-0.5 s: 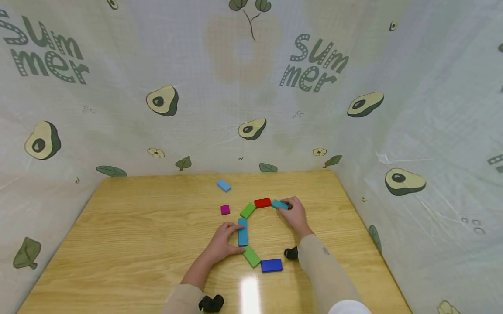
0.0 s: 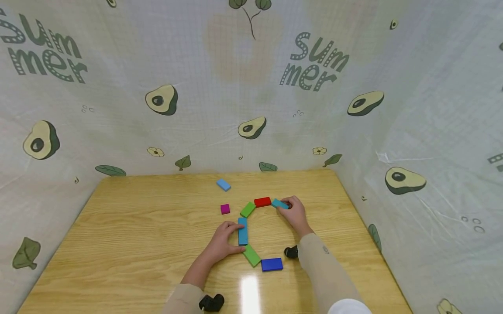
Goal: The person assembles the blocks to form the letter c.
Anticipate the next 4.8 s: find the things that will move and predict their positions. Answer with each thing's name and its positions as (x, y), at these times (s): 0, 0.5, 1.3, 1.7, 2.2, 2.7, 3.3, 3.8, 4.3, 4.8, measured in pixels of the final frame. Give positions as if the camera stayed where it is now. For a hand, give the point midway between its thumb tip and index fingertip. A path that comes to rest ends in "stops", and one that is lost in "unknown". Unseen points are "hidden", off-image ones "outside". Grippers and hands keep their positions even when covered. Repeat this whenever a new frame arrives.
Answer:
light blue rectangular block: (224, 185) (224, 185) (224, 185) (224, 185) (222, 185) (222, 184) (225, 187) (228, 191) (244, 196) (259, 203)
left hand: (246, 241) (245, 239) (227, 222) (215, 220) (205, 221) (201, 222) (203, 223) (209, 224) (221, 225) (232, 228)
right hand: (281, 206) (280, 202) (241, 189) (228, 192) (222, 193) (222, 194) (225, 196) (231, 196) (248, 201) (265, 208)

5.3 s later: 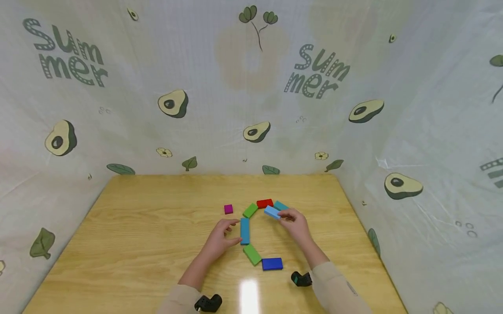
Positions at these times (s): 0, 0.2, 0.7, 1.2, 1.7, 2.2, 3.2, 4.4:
light blue rectangular block: (273, 213) (276, 218) (284, 231) (289, 239) (291, 245) (291, 250) stops
left hand: (242, 232) (245, 236) (247, 240) stops
right hand: (280, 219) (284, 225) (292, 238) (298, 248) (300, 255) (299, 257) (291, 253) (292, 255)

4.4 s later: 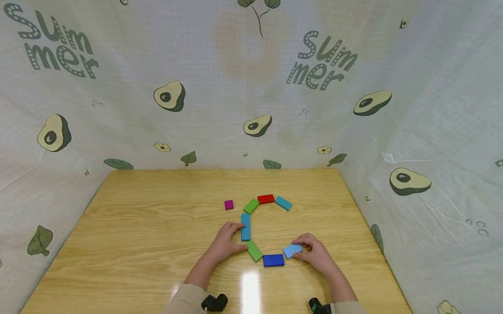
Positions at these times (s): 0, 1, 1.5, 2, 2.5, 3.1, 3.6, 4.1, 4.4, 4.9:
left hand: (248, 239) (248, 239) (248, 239) (248, 239) (248, 240) (248, 239) (248, 239) (245, 234) (236, 226) (220, 221)
right hand: (294, 253) (294, 256) (295, 256) (294, 257) (294, 256) (293, 255) (294, 253) (286, 240) (270, 231) (249, 216)

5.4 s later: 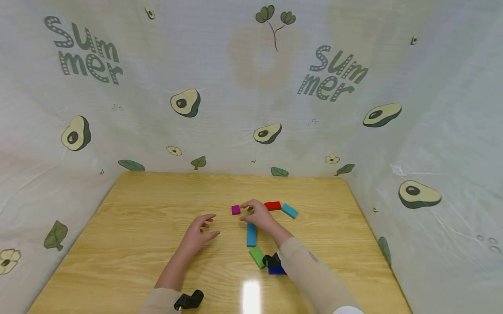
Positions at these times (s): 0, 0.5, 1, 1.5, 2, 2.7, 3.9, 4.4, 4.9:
magenta square block: (236, 209) (235, 210) (235, 210) (239, 210) (251, 212) (273, 220) (298, 239) stops
left hand: (217, 226) (214, 228) (214, 229) (219, 228) (230, 227) (246, 230) (254, 238) stops
right hand: (240, 216) (232, 214) (232, 213) (237, 213) (248, 214) (271, 223) (297, 241) (299, 245) (297, 246)

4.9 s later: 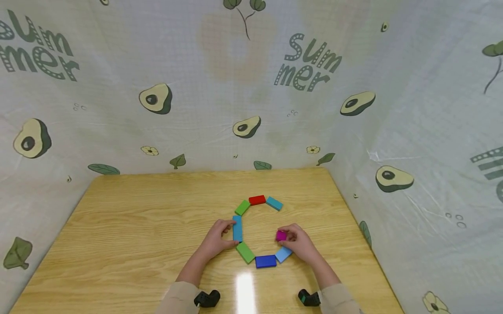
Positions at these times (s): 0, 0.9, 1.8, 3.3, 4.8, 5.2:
magenta square block: (281, 235) (286, 238) (297, 242) stops
right hand: (281, 239) (286, 241) (297, 244) stops

